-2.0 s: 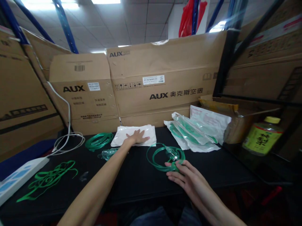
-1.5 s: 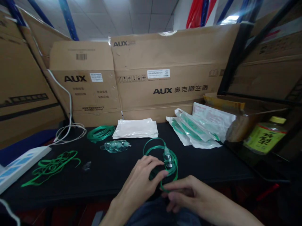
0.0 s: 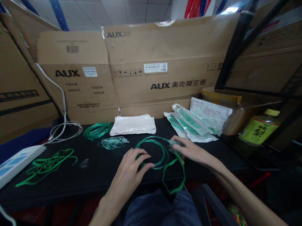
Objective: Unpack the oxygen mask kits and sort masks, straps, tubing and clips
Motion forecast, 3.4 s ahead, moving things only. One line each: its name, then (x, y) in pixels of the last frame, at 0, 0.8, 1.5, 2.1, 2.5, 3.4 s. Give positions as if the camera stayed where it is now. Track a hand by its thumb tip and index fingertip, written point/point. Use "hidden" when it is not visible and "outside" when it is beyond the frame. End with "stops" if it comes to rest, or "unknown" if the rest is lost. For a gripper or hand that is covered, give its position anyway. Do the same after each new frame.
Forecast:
green elastic strap: (174, 175) (181, 176) (181, 176) (182, 177) (183, 177) (184, 175)
left hand: (151, 163)/(152, 158) (168, 143)/(170, 143) (164, 142)/(168, 146) (167, 142)/(169, 145) (165, 142)/(167, 148) (158, 135)/(157, 133)
right hand: (172, 146)/(171, 147) (170, 144)/(171, 150) (170, 144)/(170, 150) (172, 145)/(172, 152) (171, 145)/(171, 150) (177, 140)/(175, 145)

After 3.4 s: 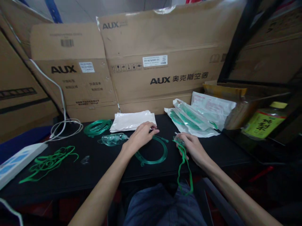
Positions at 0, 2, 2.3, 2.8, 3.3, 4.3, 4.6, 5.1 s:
clear green oxygen mask: (179, 141) (176, 140) (162, 124) (159, 131) (158, 131) (160, 134) (161, 134) (158, 133)
coiled green tubing: (153, 151) (97, 127) stops
green elastic strap: (184, 169) (182, 172) (164, 153) (151, 154) (161, 149) stops
left hand: (158, 131)/(157, 129) (92, 110)/(93, 117) (136, 111)/(137, 114) (159, 131)/(157, 133) (156, 126)/(154, 134) (157, 133)/(152, 140) (156, 137)/(152, 143) (155, 127)/(153, 134)
right hand: (177, 135)/(175, 141) (174, 133)/(171, 139) (161, 116)/(157, 121) (158, 121)/(157, 128) (162, 130)/(159, 127) (158, 127)/(158, 134) (159, 126)/(160, 134) (157, 130)/(155, 131)

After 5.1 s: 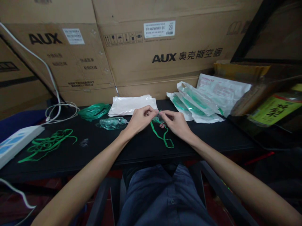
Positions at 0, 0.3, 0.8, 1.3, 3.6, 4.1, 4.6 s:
clear green oxygen mask: (159, 117) (160, 118) (162, 113) (160, 113) hidden hidden (177, 117)
green elastic strap: (163, 135) (165, 136) (159, 129) (165, 132) (34, 130) (49, 141) (49, 141)
left hand: (157, 111)/(155, 118) (160, 114)/(159, 118) (159, 110)/(156, 117) (163, 115)/(158, 125) (36, 124)/(39, 126) (58, 123)/(51, 121) (67, 159)/(62, 162)
right hand: (159, 114)/(156, 116) (161, 115)/(157, 117) (167, 109)/(163, 111) (165, 112)/(160, 108) unknown

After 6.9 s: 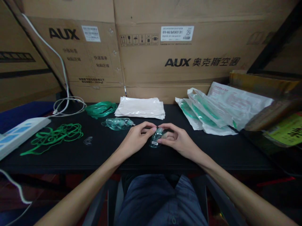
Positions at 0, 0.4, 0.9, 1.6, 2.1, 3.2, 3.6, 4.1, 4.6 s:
clear green oxygen mask: (157, 137) (163, 131) (161, 131) (162, 134) (161, 134) (158, 132) (160, 136) (164, 134) (163, 137)
small metal nose clip: (155, 143) (156, 133) (155, 130) (155, 133) (155, 129) (154, 126) (156, 130) (154, 132) (150, 130)
left hand: (157, 129)/(157, 129) (158, 133)/(158, 132) (154, 129)/(154, 125) (156, 134)/(155, 130) (154, 130)/(153, 130) (157, 129)/(156, 130) (157, 133)/(158, 126) (156, 135)/(157, 129) (150, 135)/(152, 127)
right hand: (158, 142)/(160, 128) (161, 136)/(169, 127) (158, 132)/(157, 128) (158, 135)/(156, 133) (158, 132)/(155, 131) (159, 130)/(153, 130) (159, 130)/(158, 138) (157, 137)/(158, 131) (155, 138)/(155, 135)

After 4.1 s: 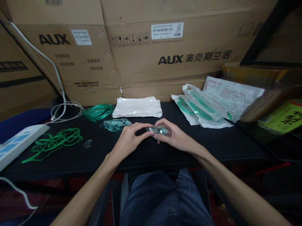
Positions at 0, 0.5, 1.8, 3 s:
clear green oxygen mask: (160, 131) (160, 134) (136, 117) (122, 122)
left hand: (153, 134)/(154, 127) (147, 133)/(148, 126) (116, 122)/(117, 116) (118, 121)/(120, 116)
right hand: (154, 135)/(155, 129) (153, 136)/(152, 133) (132, 122)/(133, 114) (129, 125)/(124, 116)

